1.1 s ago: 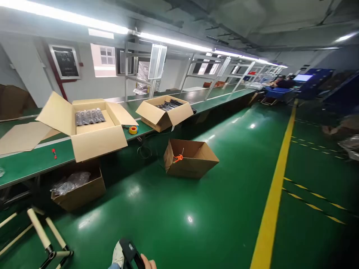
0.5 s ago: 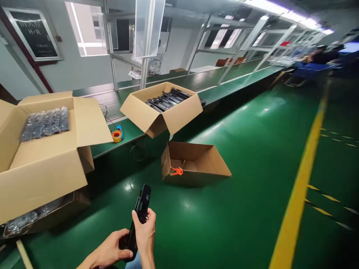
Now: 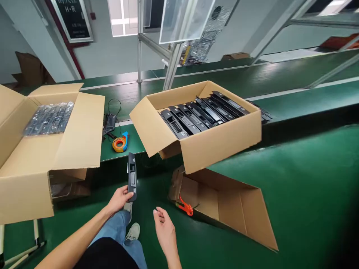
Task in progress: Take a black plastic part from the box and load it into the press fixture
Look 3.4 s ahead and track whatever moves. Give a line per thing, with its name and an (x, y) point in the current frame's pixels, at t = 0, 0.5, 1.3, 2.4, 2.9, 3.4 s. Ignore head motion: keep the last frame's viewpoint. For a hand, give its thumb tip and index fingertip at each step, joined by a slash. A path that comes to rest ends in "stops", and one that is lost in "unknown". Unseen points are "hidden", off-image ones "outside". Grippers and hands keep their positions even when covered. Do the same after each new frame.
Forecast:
black plastic part: (132, 177) (142, 144) (135, 147) hidden hidden hidden
black plastic part: (209, 111) (209, 111) (209, 111) (212, 111) (217, 107) (212, 106)
left hand: (135, 192)/(135, 191) (146, 150)/(143, 149) (139, 152)/(138, 153) unknown
right hand: (156, 208)/(155, 207) (163, 191)/(163, 190) (187, 119)/(185, 121) (210, 114)/(213, 111) (213, 109)/(215, 108) (209, 96)/(204, 103)

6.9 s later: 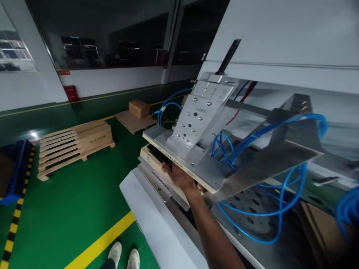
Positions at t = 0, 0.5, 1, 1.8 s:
black plastic part: (162, 158) (163, 159) (164, 160) (165, 167)

